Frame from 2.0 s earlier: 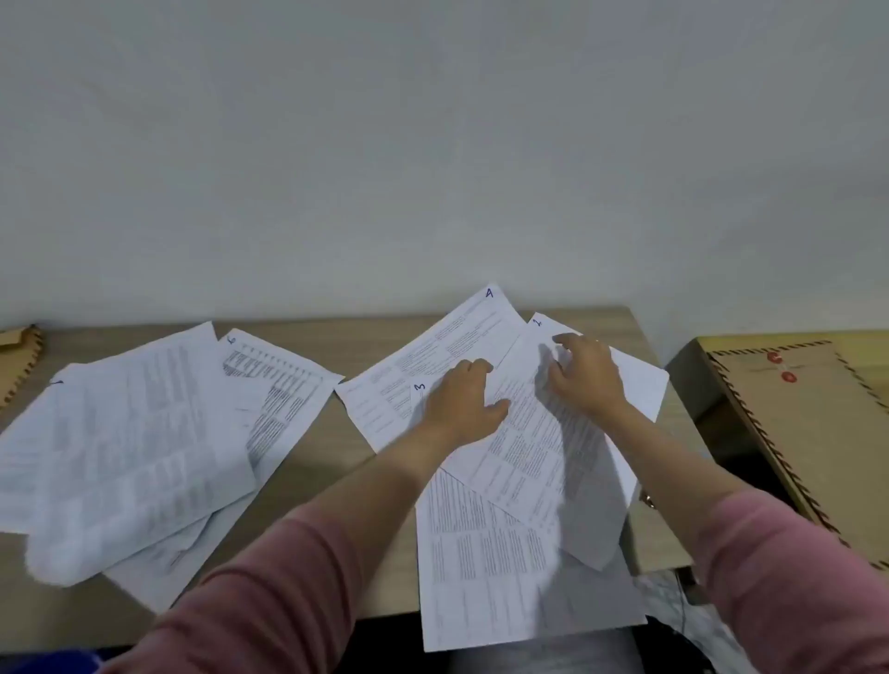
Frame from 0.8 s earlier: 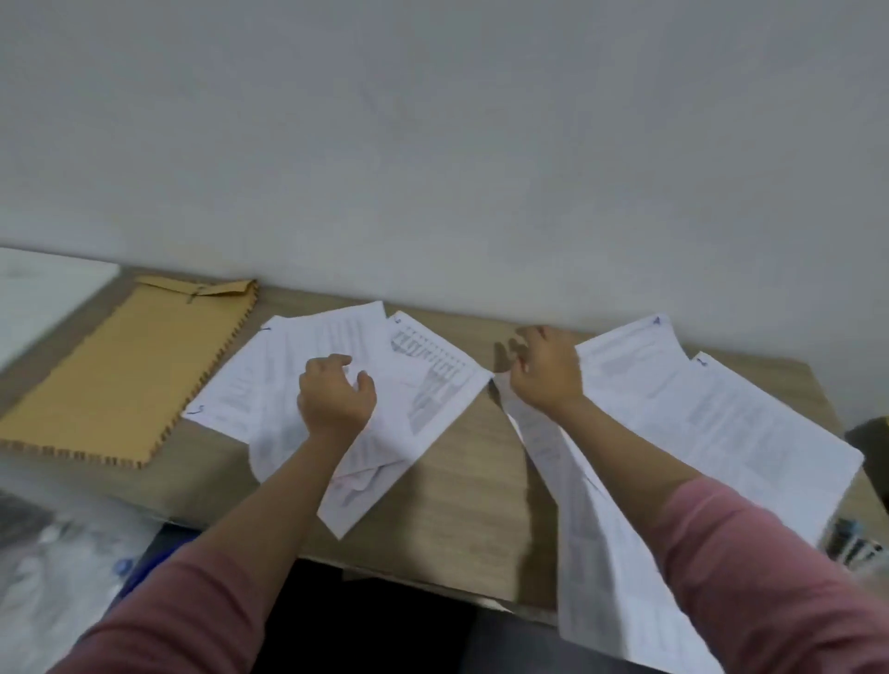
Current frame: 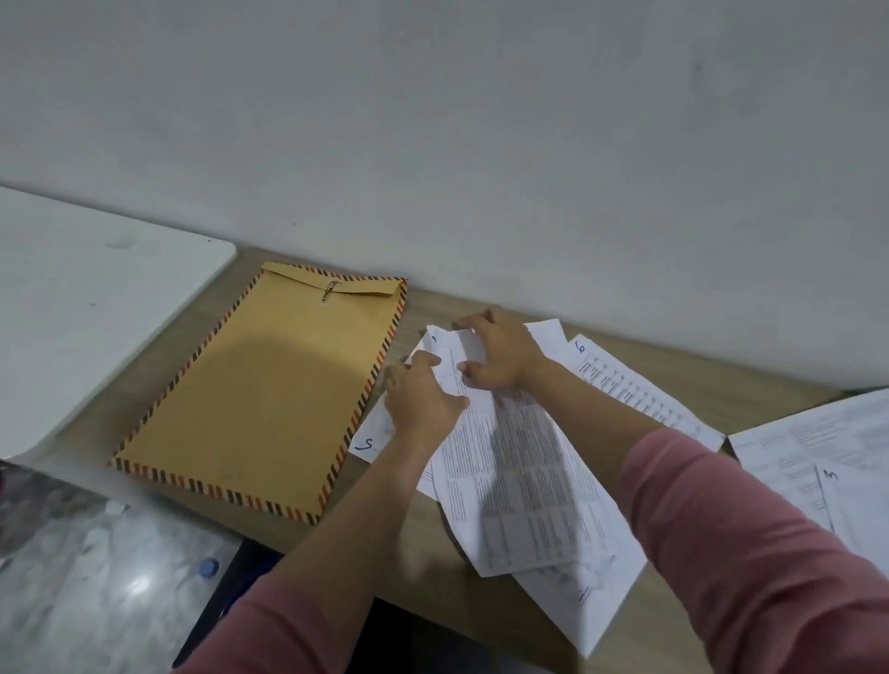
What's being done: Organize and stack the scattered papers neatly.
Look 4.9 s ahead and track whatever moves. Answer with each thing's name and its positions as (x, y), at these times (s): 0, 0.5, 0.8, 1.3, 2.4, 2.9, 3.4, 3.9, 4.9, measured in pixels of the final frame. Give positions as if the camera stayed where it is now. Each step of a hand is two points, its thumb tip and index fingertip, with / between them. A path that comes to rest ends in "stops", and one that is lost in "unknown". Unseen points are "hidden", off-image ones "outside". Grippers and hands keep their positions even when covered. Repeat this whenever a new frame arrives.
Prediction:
printed sheet numbered 1: (507, 459) (494, 482) (605, 528) outside outside outside outside outside (572, 641)
left hand: (470, 398)/(436, 360) (440, 352)/(445, 328) (616, 352)/(626, 325) outside outside outside outside outside (547, 489)/(550, 431)
right hand: (461, 368)/(457, 324) (518, 327)/(493, 305) (698, 363)/(683, 329) outside outside outside outside outside (637, 481)/(619, 448)

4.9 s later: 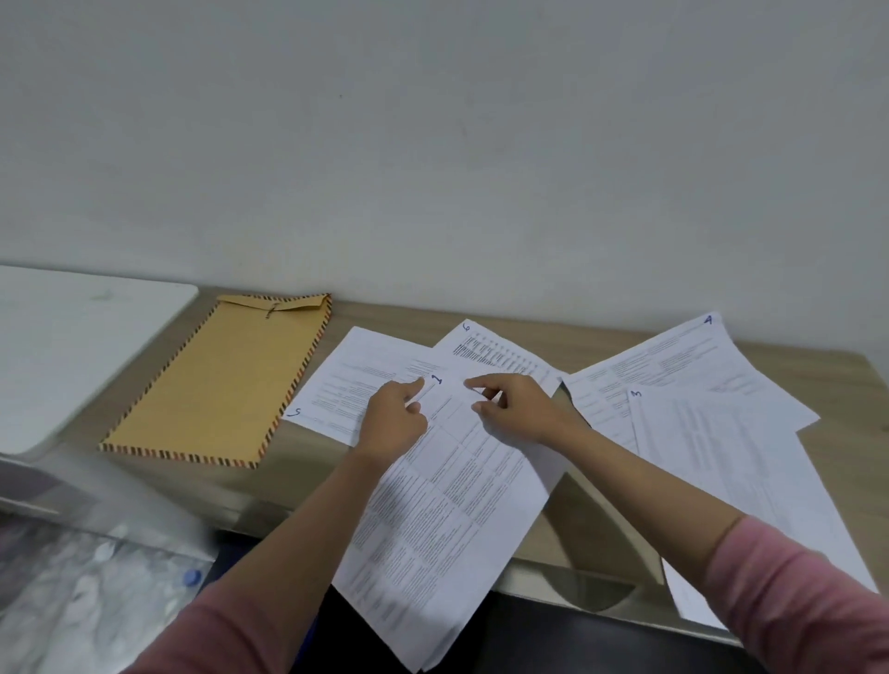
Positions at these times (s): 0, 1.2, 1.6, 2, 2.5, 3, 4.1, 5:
printed sheet numbered 1: (438, 514) (503, 516) (525, 517) (535, 526) (571, 504) (569, 498) (619, 467) (666, 454)
printed sheet numbered 3: (743, 486) (729, 528) (736, 568) (707, 576) (727, 488) hidden hidden hidden
printed sheet numbered 4: (681, 372) (681, 372) (681, 372) (681, 372) (681, 372) (681, 372) (739, 403) hidden
left hand: (413, 410)/(417, 374) (506, 412)/(519, 388) (531, 414)/(544, 386) (537, 415)/(550, 391) (585, 392)/(603, 366) (584, 382)/(606, 360) (629, 376)/(648, 352) (674, 366)/(704, 341)
right hand: (478, 399)/(469, 382) (656, 413)/(663, 383) (663, 445)/(665, 415) (679, 437)/(679, 428) (654, 376)/(654, 370) (644, 391)/(649, 367) (725, 378)/(749, 363) (740, 383)/(747, 349)

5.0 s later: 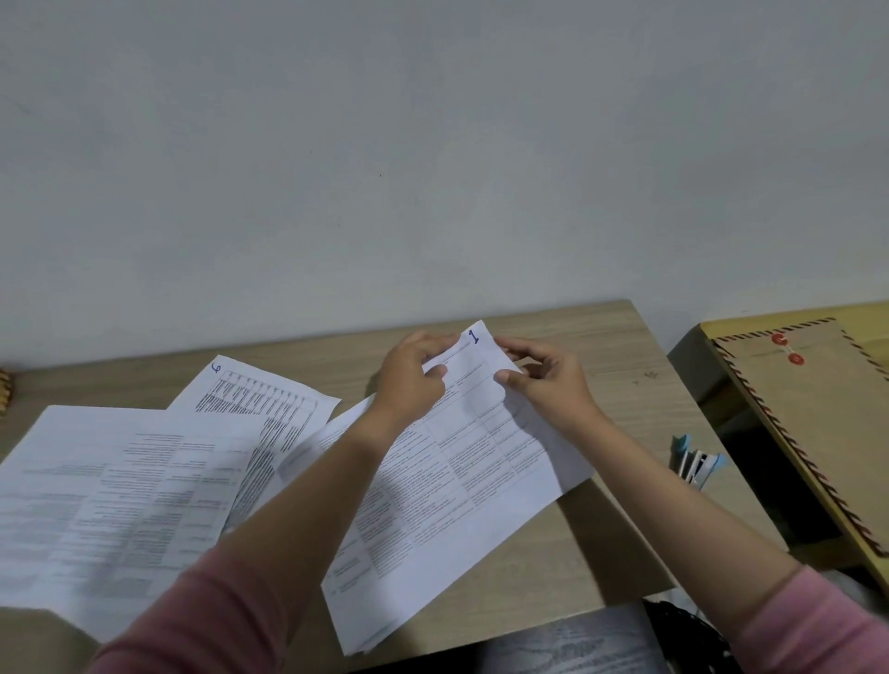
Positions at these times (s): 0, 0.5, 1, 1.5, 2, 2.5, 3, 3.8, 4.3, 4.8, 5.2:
printed sheet numbered 1: (438, 479) (427, 487) (304, 566) outside outside outside outside (38, 594) (57, 644) (43, 643) (47, 633)
printed sheet numbered 5: (118, 503) (118, 503) (118, 503) (169, 480) (141, 440) hidden hidden hidden hidden hidden hidden
printed sheet numbered 6: (271, 424) (271, 424) (271, 424) (271, 424) (271, 424) (271, 424) (271, 424) (271, 424) (271, 424) (238, 449) (233, 448)
left hand: (441, 368)/(464, 333) (433, 361)/(449, 332) (216, 433)/(211, 391) outside outside outside outside outside outside/(4, 462) (21, 506)/(28, 462) (39, 484)/(52, 442)
right hand: (498, 377)/(496, 338) (494, 367)/(486, 332) (295, 382)/(264, 366) outside outside outside outside (30, 416)/outside (76, 468)/(63, 442) (211, 409)/(240, 370) (197, 434)/(224, 391)

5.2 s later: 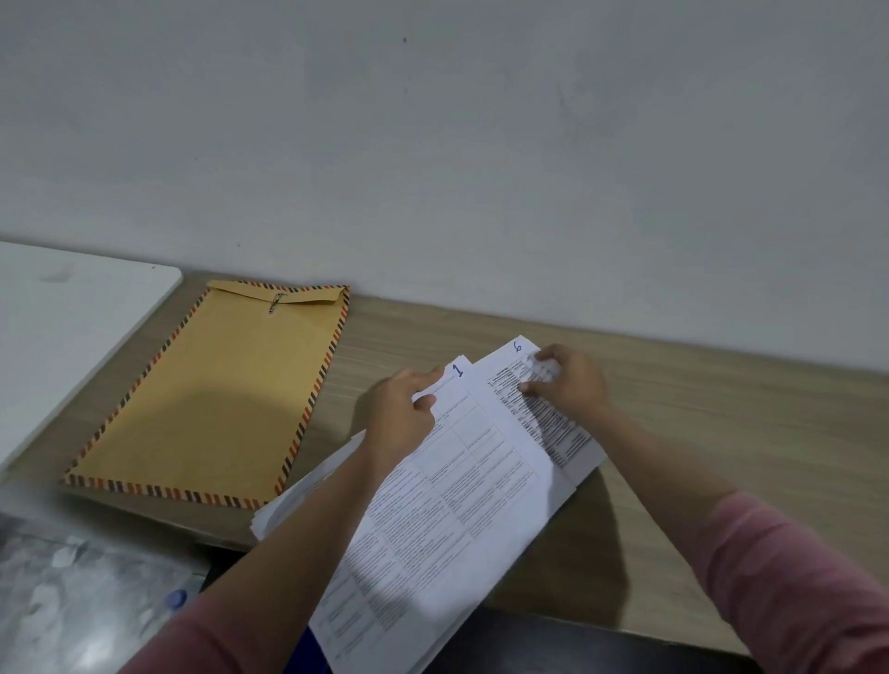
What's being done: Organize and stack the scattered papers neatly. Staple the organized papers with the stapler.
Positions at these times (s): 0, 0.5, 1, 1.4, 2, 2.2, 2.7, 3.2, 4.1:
printed sheet numbered 1: (424, 514) (465, 474) (501, 471) (508, 471) (510, 479) (515, 469) (516, 473) (556, 473) (738, 551)
left hand: (426, 393)/(434, 362) (472, 362)/(485, 332) (520, 354)/(528, 326) (526, 353)/(535, 332) (530, 354)/(542, 338) (513, 341)/(522, 323) (515, 352)/(529, 331) (596, 359)/(621, 344) (794, 470)/(832, 458)
right hand: (516, 389)/(535, 358) (547, 366)/(540, 338) (574, 383)/(576, 342) (583, 384)/(586, 339) (588, 380)/(602, 344) (616, 404)/(636, 373) (628, 408)/(641, 375) (656, 401)/(675, 353) outside

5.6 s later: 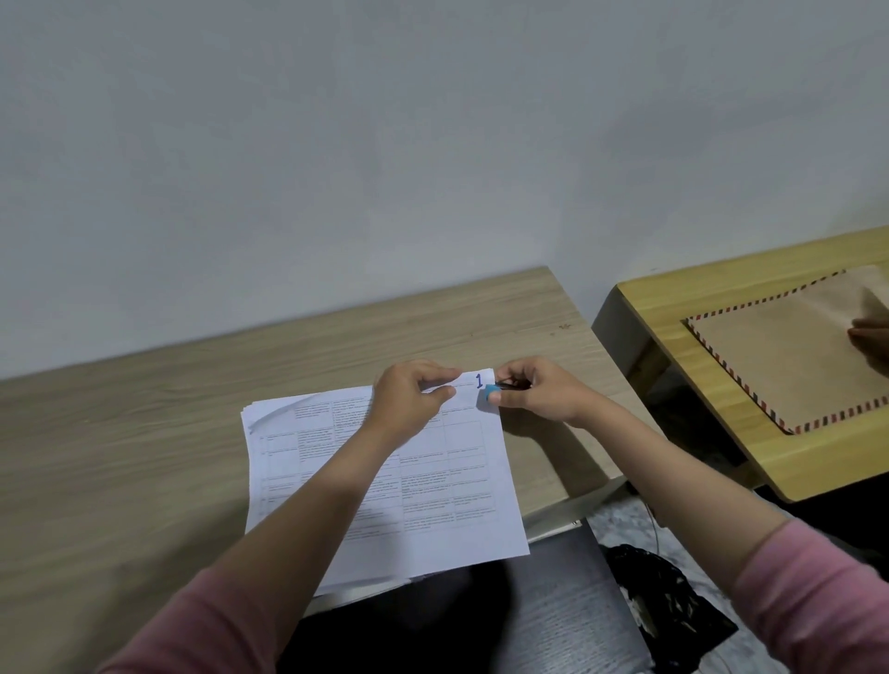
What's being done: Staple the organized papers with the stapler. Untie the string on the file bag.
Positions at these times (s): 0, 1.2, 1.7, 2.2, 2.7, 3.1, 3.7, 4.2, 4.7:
printed sheet numbered 1: (382, 479) (374, 476) (360, 474) (350, 463) (282, 470) stops
blue and silver stapler: (511, 391) (533, 394) (547, 393) (547, 393) (547, 393) (547, 393) (547, 393) hidden hidden
yellow string-tie envelope with striped border: outside outside outside outside outside outside (71, 568) (110, 564) (115, 566)
left hand: (453, 392)/(459, 373) (431, 383)/(437, 367) (404, 395)/(407, 374) (185, 475)/(197, 456) outside outside outside (37, 479)/(33, 435) (35, 482)/(36, 435)
right hand: (489, 399)/(487, 392) (511, 401)/(531, 374) (436, 444)/(443, 411) (303, 446)/(304, 406) outside outside (5, 588)/(55, 525) (73, 425)/(78, 420) (78, 416)/(85, 417)

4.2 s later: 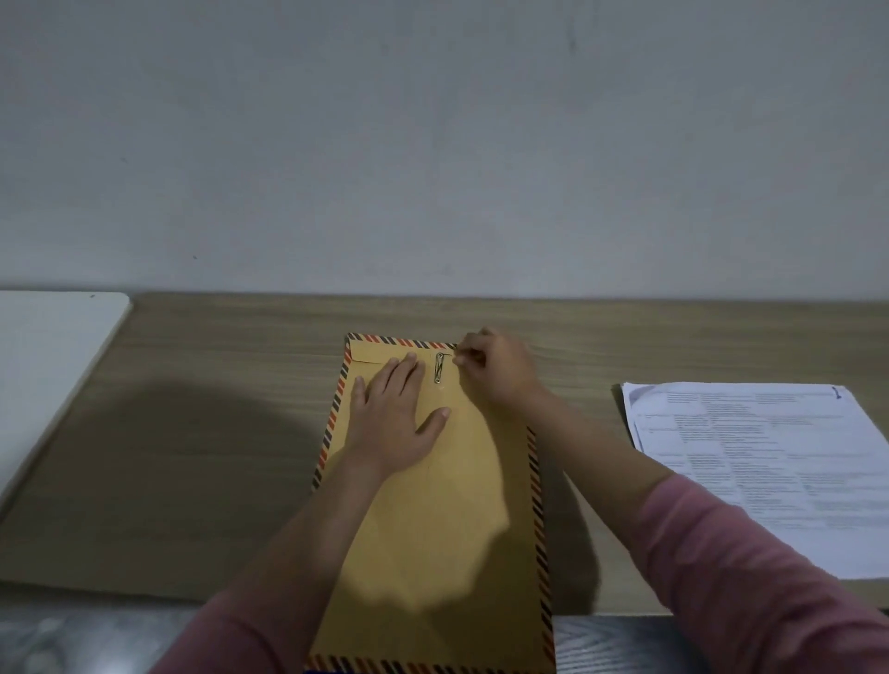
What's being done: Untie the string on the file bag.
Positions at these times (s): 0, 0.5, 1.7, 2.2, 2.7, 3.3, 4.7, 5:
yellow string-tie envelope with striped border: (435, 493) (434, 493) (426, 505) (427, 506) (424, 504) (424, 506) (420, 529) (414, 539)
left hand: (444, 405)/(421, 358) (447, 409)/(424, 360) (450, 423)/(429, 365) (450, 423)/(429, 365) (452, 423)/(427, 369) (451, 418)/(428, 360) (446, 455)/(429, 374) (446, 468)/(435, 383)
right hand: (459, 359)/(455, 354) (458, 350)/(457, 353) (473, 356)/(469, 358) (479, 370)/(478, 358) (442, 341)/(442, 336) (487, 377)/(479, 383) (486, 414)/(488, 416) (523, 362)/(524, 369)

